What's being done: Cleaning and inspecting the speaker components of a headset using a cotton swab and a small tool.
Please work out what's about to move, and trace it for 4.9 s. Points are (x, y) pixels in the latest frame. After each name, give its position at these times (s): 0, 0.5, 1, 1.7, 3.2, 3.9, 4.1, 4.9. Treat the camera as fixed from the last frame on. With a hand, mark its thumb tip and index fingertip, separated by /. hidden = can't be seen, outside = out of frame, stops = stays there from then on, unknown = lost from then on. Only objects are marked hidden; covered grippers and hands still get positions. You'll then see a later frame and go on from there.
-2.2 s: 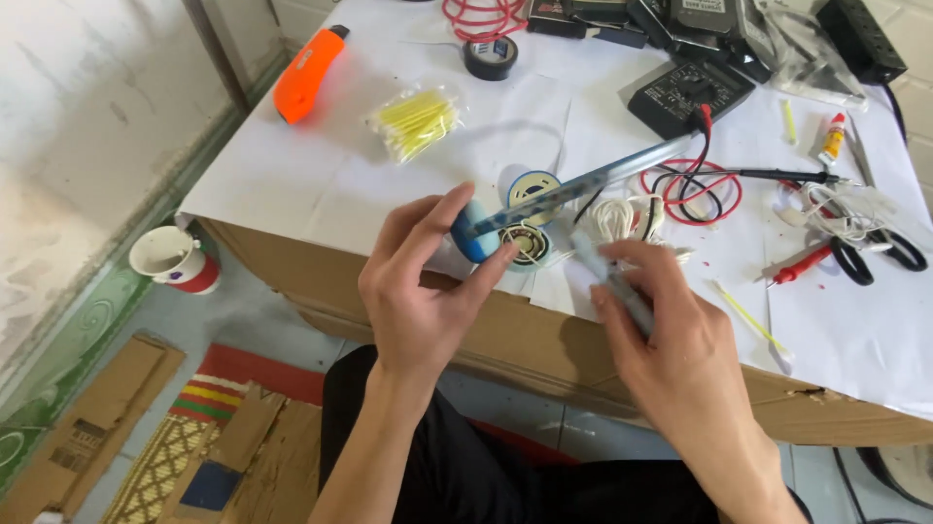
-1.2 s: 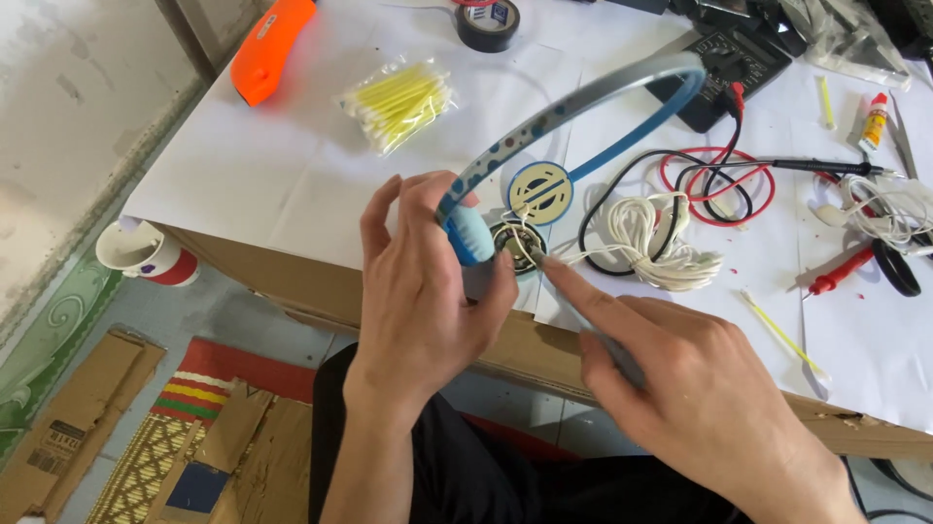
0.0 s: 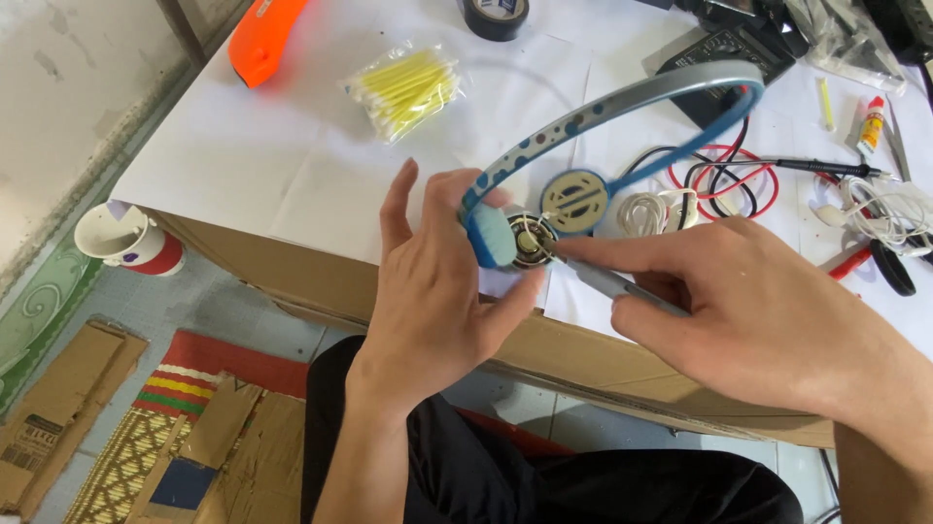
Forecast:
blue headset: (566, 192) (566, 195) (564, 193) (563, 207) (575, 237) (573, 237) (572, 228) (601, 163)
grey pen-shaped cleaning tool: (612, 285) (594, 277) (610, 278) (625, 305) (596, 331) (604, 315) (611, 305) (676, 181)
left hand: (543, 269)/(491, 190) (554, 270)/(483, 190) (549, 267)/(483, 190) (539, 292)/(484, 203) (529, 287)/(497, 221) (534, 289)/(498, 199) (527, 299)/(497, 180) (554, 227)/(562, 127)
right hand: (643, 311)/(571, 261) (604, 305)/(545, 254) (638, 308)/(570, 274) (647, 339)/(577, 268) (587, 327)/(541, 268) (599, 320)/(564, 270) (594, 317)/(558, 262) (685, 201)/(636, 167)

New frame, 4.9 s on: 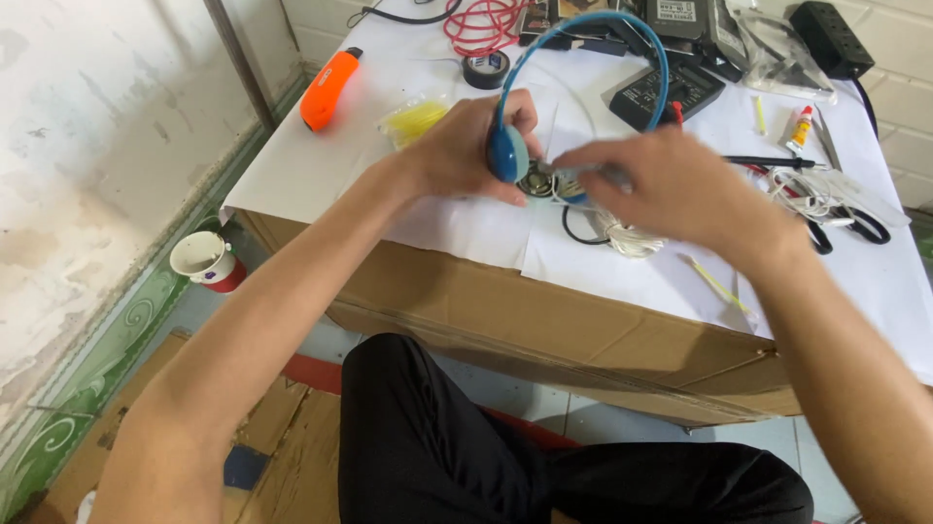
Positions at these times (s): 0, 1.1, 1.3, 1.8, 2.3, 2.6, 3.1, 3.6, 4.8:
blue headset: (542, 163) (554, 141) (557, 139) (554, 136) (549, 135) (554, 116) (558, 67) (560, 66) (558, 58)
grey pen-shaped cleaning tool: (590, 170) (649, 63) (653, 64) (660, 21) (655, 46) (656, 55) (692, 17) (692, 11) (690, 24)
left hand: (517, 212)/(511, 140) (536, 187)/(556, 118) (538, 191)/(563, 119) (538, 183)/(542, 135) (541, 179)/(535, 133) (547, 161)/(541, 115) (546, 126)/(544, 87) (546, 126)/(543, 94) (547, 116)/(529, 105)
right hand: (594, 182)/(566, 165) (606, 118)/(626, 54) (610, 125)/(622, 59) (600, 122)/(615, 103) (599, 125)/(605, 99) (595, 130)/(598, 109) (603, 116)/(609, 98) (610, 110)/(615, 99) (596, 129)/(598, 118)

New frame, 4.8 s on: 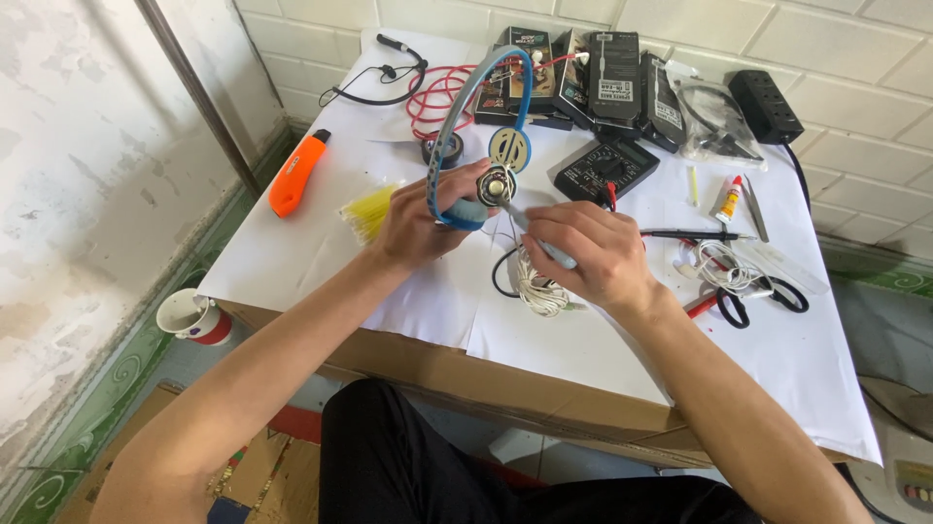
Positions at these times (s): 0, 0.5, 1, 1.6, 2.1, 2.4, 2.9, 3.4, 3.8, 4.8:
blue headset: (500, 157) (499, 154) (505, 163) (516, 180) (506, 171) (511, 173) (507, 167) (507, 158) (509, 169) (498, 194)
grey pen-shaped cleaning tool: (539, 239) (540, 232) (715, 157) (684, 301) (633, 259) stops
small clear spray bottle: (781, 263) (781, 263) (781, 263) (781, 263) (781, 263) (785, 256) (565, 153) (546, 191) (539, 206) (536, 201)
left hand: (494, 206)/(476, 199) (492, 204)/(477, 194) (495, 212)/(485, 194) (495, 223)/(501, 188) (488, 216)/(493, 177) (494, 218)/(494, 187) (497, 219)/(483, 199) (498, 210)/(477, 196) (497, 225)/(482, 197) (500, 233)/(486, 207)
right hand: (525, 236)/(526, 228) (523, 233)/(521, 225) (687, 141)/(681, 153) (660, 324)/(669, 314) (905, 250)/(894, 226) (786, 271)/(796, 264) (575, 166)/(549, 128) (564, 189)/(525, 163) (548, 202)/(517, 193) (506, 224)/(509, 172)

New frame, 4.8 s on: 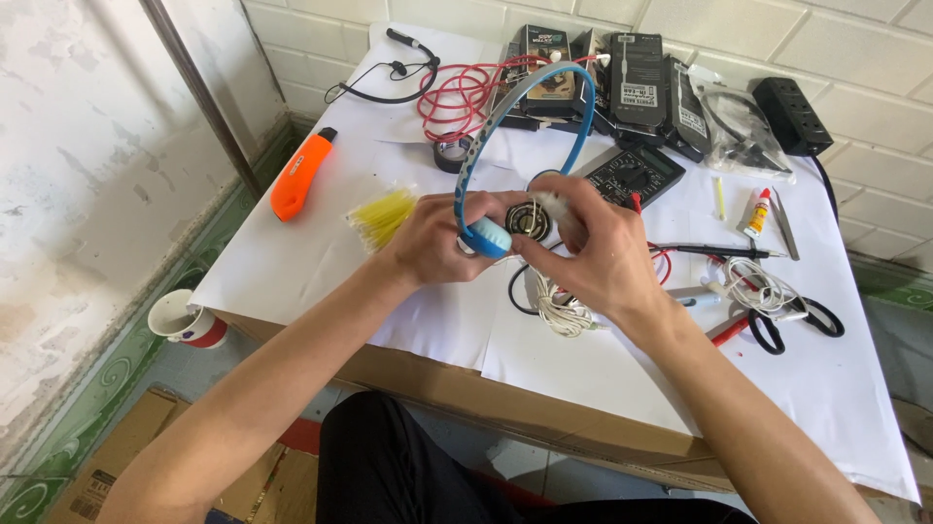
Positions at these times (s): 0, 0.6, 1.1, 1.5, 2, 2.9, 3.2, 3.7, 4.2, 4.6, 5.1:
blue headset: (518, 207) (530, 189) (532, 187) (528, 181) (528, 191) (532, 179) (534, 175) (529, 193) stops
small clear spray bottle: (560, 215) (582, 209) (627, 191) (584, 215) (576, 221) (595, 203) (591, 196) (575, 201) (575, 214) (577, 206) (593, 220)
left hand: (517, 248)/(505, 220) (512, 240)/(494, 221) (517, 239)/(487, 221) (519, 231)/(484, 219) (520, 239)/(496, 222) (517, 227)/(479, 224) (522, 226)/(484, 220) (521, 238)/(486, 225) stops
right hand: (526, 240)/(532, 184) (548, 244)/(557, 163) (588, 208)/(626, 137) (546, 240)/(570, 169) (568, 229)/(535, 190) (545, 234)/(580, 158) (520, 237)/(586, 148) (579, 216)/(553, 174) (572, 220)/(534, 186) (592, 208)/(563, 164) (606, 202)/(566, 168)

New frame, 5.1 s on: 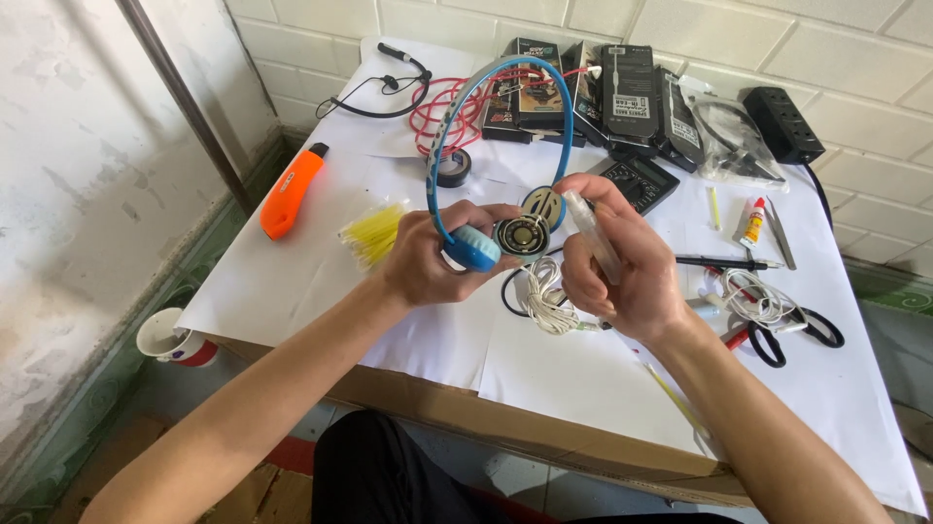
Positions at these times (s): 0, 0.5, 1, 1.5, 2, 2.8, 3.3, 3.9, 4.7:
blue headset: (525, 213) (519, 217) (520, 220) (520, 218) (521, 204) (506, 199) (502, 189) (515, 183) (518, 187)
grey pen-shaped cleaning tool: (703, 309) (703, 309) (703, 309) (703, 309) (703, 309) (703, 309) (680, 284) (610, 242) (594, 286)
small clear spray bottle: (592, 234) (576, 228) (555, 224) (551, 220) (705, 154) (726, 267) stops
left hand: (516, 256)/(491, 236) (516, 255)/(505, 224) (520, 259)/(504, 225) (519, 257)/(507, 221) (504, 251)/(477, 234) (497, 237)/(476, 215) (498, 227)/(469, 211) (515, 228)/(482, 222) (512, 235)/(484, 230)
right hand: (604, 214)/(563, 180) (563, 241)/(541, 202) (560, 227)/(524, 208) (559, 225)/(528, 202) (688, 157)/(692, 139) (691, 241)/(680, 220) (664, 274)/(649, 261) (588, 244)/(567, 214) (578, 248)/(556, 224)

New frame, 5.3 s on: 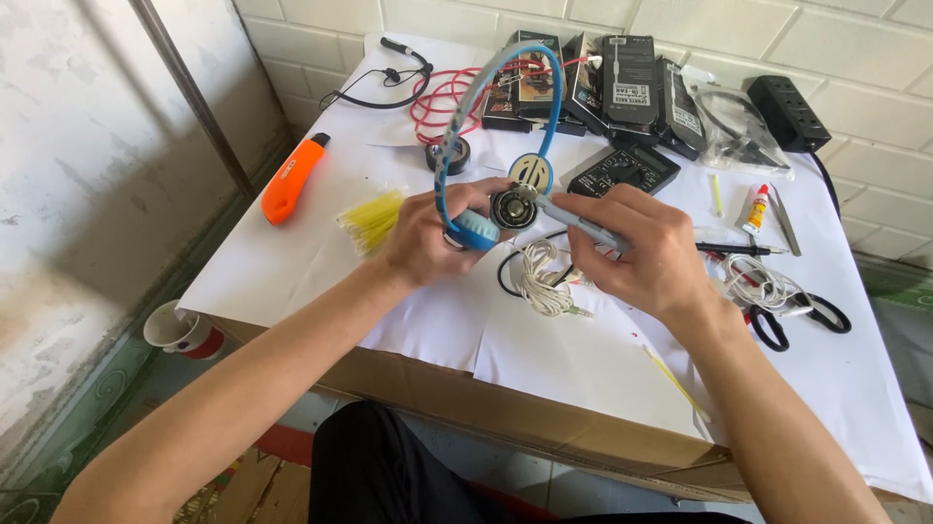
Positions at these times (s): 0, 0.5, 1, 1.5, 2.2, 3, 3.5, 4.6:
grey pen-shaped cleaning tool: (579, 223) (582, 232) (572, 246) (602, 238) (599, 231) (595, 242) (599, 248) (585, 253)
left hand: (514, 228)/(483, 221) (510, 232)/(489, 215) (510, 228)/(487, 217) (514, 228)/(490, 219) (517, 236)/(492, 224) (514, 236)/(494, 221) (516, 231)/(498, 220) (515, 232)/(504, 216)
right hand: (572, 229)/(558, 204) (572, 233)/(561, 218) (563, 246)/(549, 234) (598, 241)/(584, 229) (588, 234)/(578, 220) (587, 245)/(575, 233) (589, 245)/(578, 236) (571, 248)/(560, 240)

